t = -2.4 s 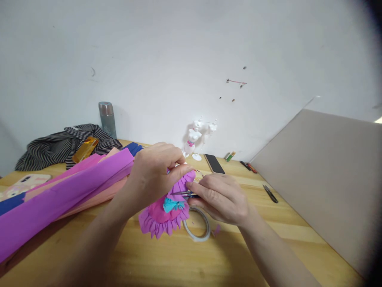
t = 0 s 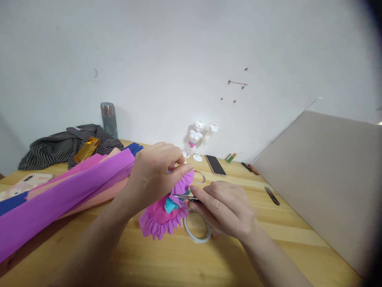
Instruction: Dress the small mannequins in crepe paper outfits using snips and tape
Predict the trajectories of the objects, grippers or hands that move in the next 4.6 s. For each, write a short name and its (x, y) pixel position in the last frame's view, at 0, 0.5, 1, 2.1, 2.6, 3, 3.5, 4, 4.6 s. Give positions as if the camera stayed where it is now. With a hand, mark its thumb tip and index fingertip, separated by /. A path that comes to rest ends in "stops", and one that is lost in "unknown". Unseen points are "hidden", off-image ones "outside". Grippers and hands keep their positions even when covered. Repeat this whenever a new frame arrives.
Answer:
blue-handled thread snips: (192, 198) (188, 199) (187, 197) stops

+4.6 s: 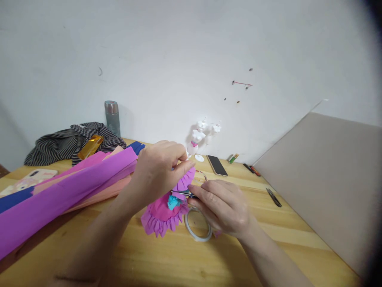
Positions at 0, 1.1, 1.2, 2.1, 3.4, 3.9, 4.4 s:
small mannequin in pink and purple crepe paper dress: (169, 202) (171, 200) (171, 201) (168, 199) (163, 200) (163, 200) (161, 201)
blue-handled thread snips: (189, 194) (204, 213) (207, 205) (215, 200) (189, 154) stops
left hand: (186, 159)/(179, 168) (183, 157)/(183, 162) (184, 159)/(183, 162) (167, 163)/(173, 165) (166, 158)/(172, 159) (166, 166)/(173, 157) (167, 159)/(171, 159)
right hand: (192, 198)/(189, 192) (202, 221)/(194, 205) (200, 211)/(195, 198) (200, 197)/(197, 198) (175, 158)/(181, 168) (176, 159)/(179, 166) (173, 159)/(177, 167)

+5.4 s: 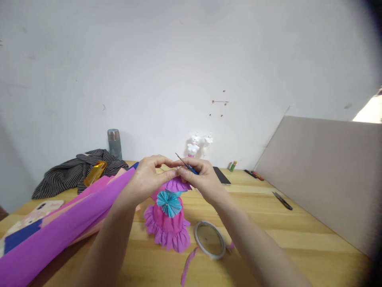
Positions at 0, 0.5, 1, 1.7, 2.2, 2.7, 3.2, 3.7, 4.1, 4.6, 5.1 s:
small mannequin in pink and purple crepe paper dress: (169, 212) (171, 214) (175, 206) (180, 205) (181, 205) (179, 204) (180, 203) (181, 205) (181, 206) stops
blue-handled thread snips: (188, 166) (208, 172) (202, 182) (199, 181) (195, 184) (193, 186) (189, 190) (206, 192) (197, 193) (206, 190) (207, 186)
left hand: (179, 171)/(180, 168) (181, 172)/(182, 174) (176, 171)/(182, 173) (179, 168)/(185, 170) (180, 168)/(185, 170) (176, 165)/(181, 167) (177, 167)/(182, 169) (179, 170)/(185, 172) (181, 170)/(186, 173) (186, 174)/(192, 177) (187, 175)/(193, 176)
right hand: (176, 169)/(170, 170) (194, 173)/(187, 162) (192, 186)/(191, 181) (189, 192)/(191, 192) (186, 188)/(192, 194) (182, 192)/(182, 193) (182, 195)/(189, 200) (197, 193)/(201, 202) (189, 199)/(196, 203) (198, 193)/(202, 200) (196, 189)/(192, 185)

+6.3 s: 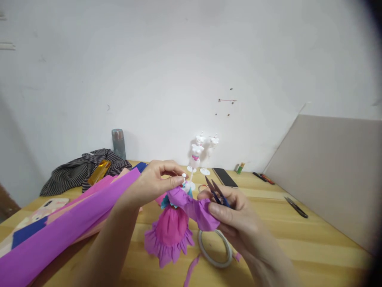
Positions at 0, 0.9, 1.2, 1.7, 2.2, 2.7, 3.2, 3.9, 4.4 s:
small mannequin in pink and purple crepe paper dress: (174, 222) (183, 223) (185, 222) (186, 221) (188, 222) (176, 222) (174, 223) (178, 223) (174, 217)
blue-handled thread snips: (217, 194) (212, 184) (212, 182) (218, 185) (223, 181) (221, 181) (219, 178) (215, 176) (219, 205)
left hand: (186, 181)/(189, 182) (175, 217)/(181, 215) (175, 206)/(182, 201) (171, 210)/(181, 207) (175, 212)/(185, 211) (164, 186)/(170, 189) (192, 177)/(193, 182) (196, 180)/(194, 185) (181, 170)/(179, 177)
right hand: (207, 206)/(199, 203) (209, 201)/(218, 205) (211, 200)/(219, 204) (213, 196)/(209, 199) (218, 191)/(208, 186) (215, 191)/(207, 185) (213, 186)/(205, 180) (204, 181)/(201, 175) (226, 210)/(212, 216)

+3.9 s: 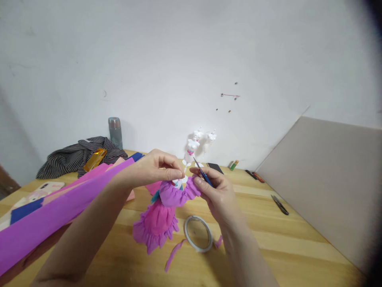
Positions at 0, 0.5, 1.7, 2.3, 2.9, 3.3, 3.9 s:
small mannequin in pink and purple crepe paper dress: (162, 214) (159, 208) (156, 198) stops
blue-handled thread snips: (203, 173) (202, 201) (180, 187) (180, 187) (179, 187) (180, 188) (194, 196)
left hand: (183, 176)/(181, 180) (171, 165)/(168, 171) (168, 154)/(166, 161) (167, 154)/(165, 160) (168, 154)/(166, 160) stops
right hand: (191, 177)/(191, 170) (206, 206)/(195, 210) (178, 188)/(178, 177) (179, 189)/(178, 178) (180, 190)/(179, 182) (181, 190)/(179, 184) (194, 188)/(185, 209)

